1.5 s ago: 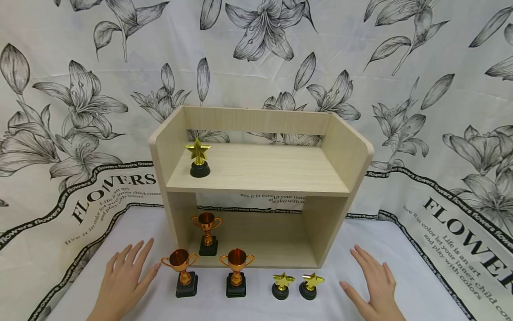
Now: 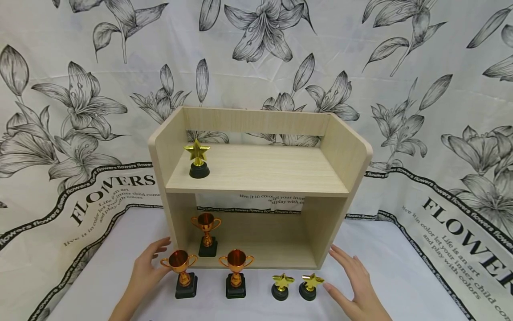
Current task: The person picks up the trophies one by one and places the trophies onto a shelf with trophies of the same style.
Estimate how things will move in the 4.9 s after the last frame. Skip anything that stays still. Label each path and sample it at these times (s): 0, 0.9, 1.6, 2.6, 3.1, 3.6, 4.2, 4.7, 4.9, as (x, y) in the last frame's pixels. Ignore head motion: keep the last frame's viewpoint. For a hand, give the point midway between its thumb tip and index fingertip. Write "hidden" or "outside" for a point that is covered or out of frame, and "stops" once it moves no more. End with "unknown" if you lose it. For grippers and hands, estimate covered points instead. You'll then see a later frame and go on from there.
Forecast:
right hand: (333, 264) (320, 262) (316, 273) (317, 275) (316, 275) (316, 273) (317, 272) (319, 269) (319, 268)

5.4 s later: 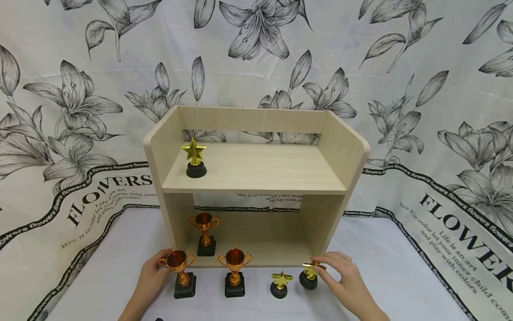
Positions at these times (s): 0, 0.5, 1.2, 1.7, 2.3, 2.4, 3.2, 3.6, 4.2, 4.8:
gold star trophy: (309, 276) (309, 275) (309, 273) (308, 271) (307, 265) (305, 263) (298, 251) (293, 245) (288, 239) (283, 233)
right hand: (319, 264) (318, 263) (318, 262) (319, 259) (318, 253) (318, 250) (310, 237) (305, 231) (298, 225) (295, 219)

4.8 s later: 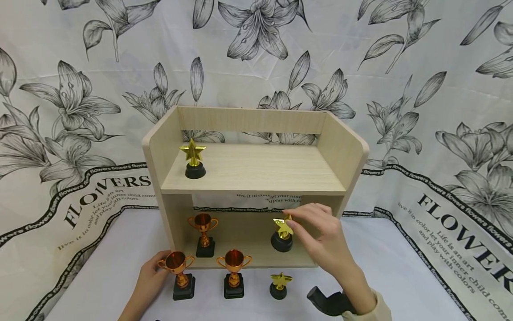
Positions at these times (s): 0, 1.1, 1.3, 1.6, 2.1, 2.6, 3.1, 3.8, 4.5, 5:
gold star trophy: (283, 234) (273, 226) (271, 223) (268, 221) (266, 217) (264, 209) (263, 205) (263, 200) (262, 195) (262, 189)
right hand: (295, 220) (282, 211) (282, 208) (278, 206) (275, 202) (273, 195) (273, 189) (272, 183) (271, 178) (270, 173)

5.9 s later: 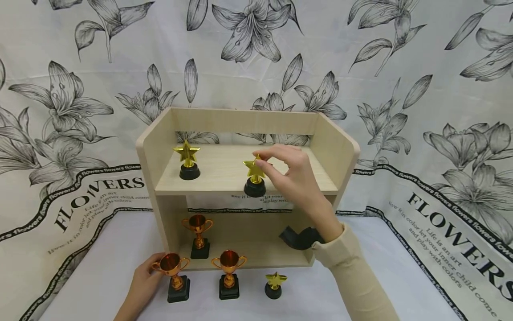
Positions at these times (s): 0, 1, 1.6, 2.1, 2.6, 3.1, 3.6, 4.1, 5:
gold star trophy: (255, 177) (250, 164) stops
right hand: (265, 159) (259, 147) (257, 147) (259, 147) (259, 147) (258, 148) (259, 147) (259, 145) (271, 151)

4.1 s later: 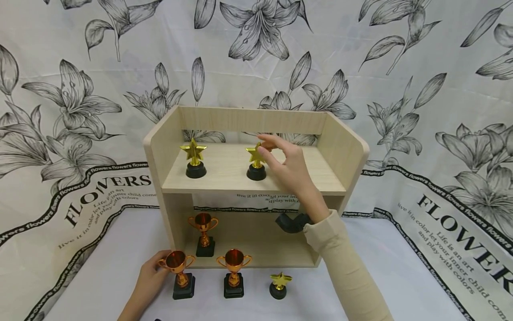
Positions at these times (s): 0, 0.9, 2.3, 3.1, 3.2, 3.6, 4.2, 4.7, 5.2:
right hand: (266, 144) (278, 151) (289, 185) (293, 204) (293, 206) (294, 216) (294, 231) (295, 243) (295, 247)

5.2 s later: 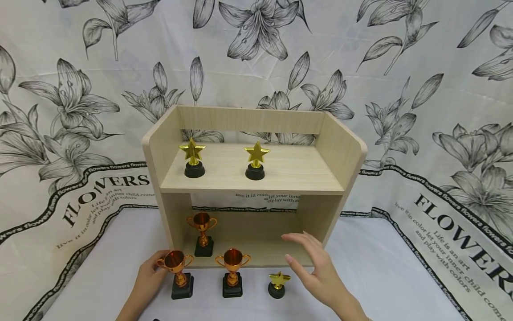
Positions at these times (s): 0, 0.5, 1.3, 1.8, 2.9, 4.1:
right hand: (293, 246) (290, 251) (287, 261) (284, 266) (285, 274) (286, 276)

